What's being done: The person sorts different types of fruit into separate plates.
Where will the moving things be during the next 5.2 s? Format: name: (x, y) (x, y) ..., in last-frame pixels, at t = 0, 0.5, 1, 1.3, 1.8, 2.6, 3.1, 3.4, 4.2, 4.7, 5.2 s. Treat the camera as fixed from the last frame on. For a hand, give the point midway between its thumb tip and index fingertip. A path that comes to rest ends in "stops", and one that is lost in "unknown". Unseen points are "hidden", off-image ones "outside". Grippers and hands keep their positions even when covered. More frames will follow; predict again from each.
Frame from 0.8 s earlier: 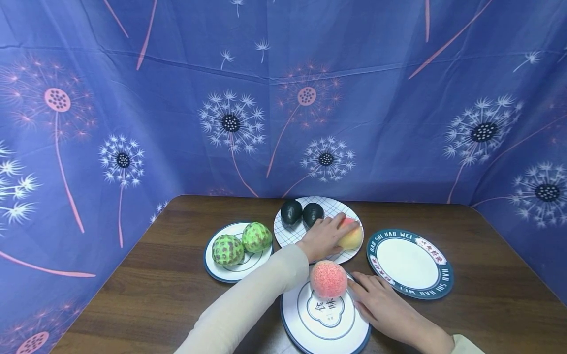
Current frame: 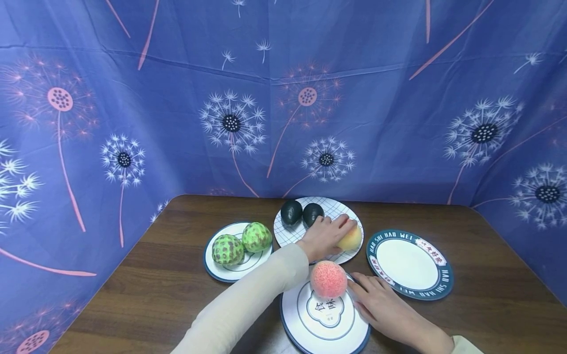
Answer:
yellow peach with red blush: (348, 234) (348, 230) (341, 227) (335, 232) (321, 242) (306, 261) (303, 277) (304, 288) (315, 318) (318, 320) (322, 322)
left hand: (356, 239) (355, 233) (348, 232) (342, 237) (329, 248) (312, 267) (307, 284) (307, 297) (319, 327) (324, 329) (329, 330)

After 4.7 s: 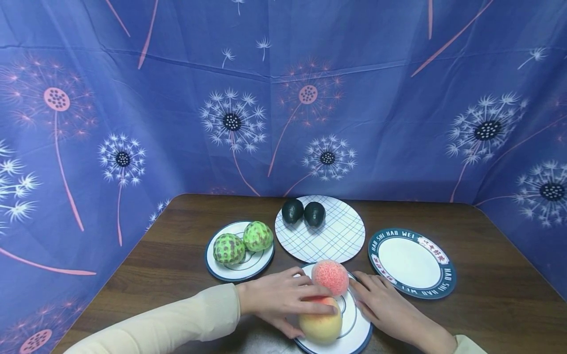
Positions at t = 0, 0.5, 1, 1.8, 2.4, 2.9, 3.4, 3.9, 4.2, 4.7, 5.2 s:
left hand: (326, 329) (331, 330) (332, 328) (335, 287) (329, 249) (325, 232) (323, 222) stops

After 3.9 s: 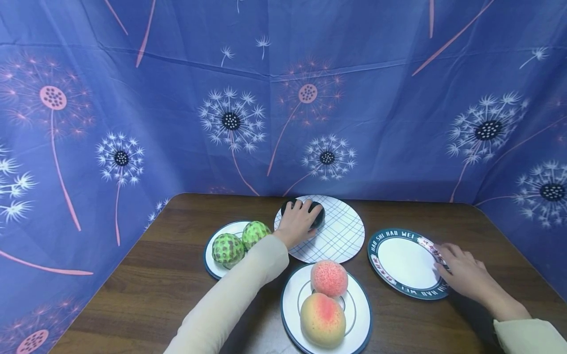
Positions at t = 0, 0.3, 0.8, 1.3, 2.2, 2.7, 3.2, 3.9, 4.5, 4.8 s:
dark green avocado: (315, 213) (315, 213) (315, 213) (314, 214) (314, 216) (315, 217) (319, 217) (341, 218) (367, 227) (380, 233)
left hand: (324, 220) (325, 220) (325, 220) (322, 220) (326, 221) (326, 227) (331, 227) (354, 226) (382, 237) (395, 244)

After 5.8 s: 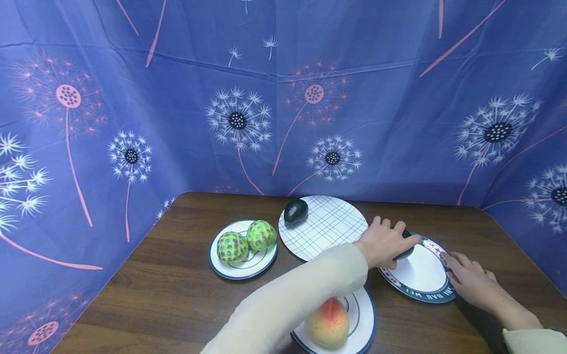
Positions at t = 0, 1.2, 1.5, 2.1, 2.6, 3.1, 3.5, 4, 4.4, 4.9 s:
dark green avocado: (400, 245) hidden hidden hidden (419, 274) (417, 268) (421, 265) stops
left hand: (417, 256) (425, 267) (421, 265) (423, 265) (429, 271) (418, 265) (414, 275) (411, 274) (405, 270) (384, 247)

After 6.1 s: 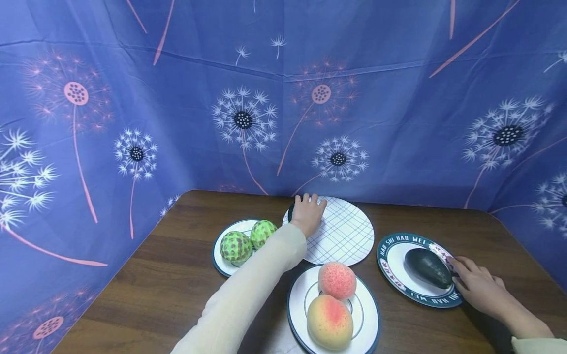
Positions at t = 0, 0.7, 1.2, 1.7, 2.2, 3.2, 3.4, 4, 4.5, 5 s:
dark green avocado: (294, 211) (300, 210) (304, 209) (305, 209) (307, 209) (332, 215) (340, 218) (365, 229) (384, 237) (396, 246)
left hand: (329, 211) (313, 207) (311, 207) (310, 209) (315, 211) (341, 221) (349, 224) (375, 236) (395, 247) (406, 255)

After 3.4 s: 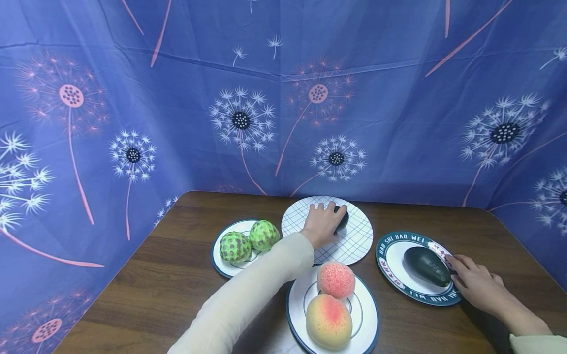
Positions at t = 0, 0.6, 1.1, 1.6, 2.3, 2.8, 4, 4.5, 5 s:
dark green avocado: (338, 217) (363, 228) (382, 236) (395, 244) (397, 246) (397, 250) (399, 255) stops
left hand: (348, 224) (374, 235) (394, 246) (404, 254) (406, 256) (406, 260) (406, 261) (403, 267) (400, 263)

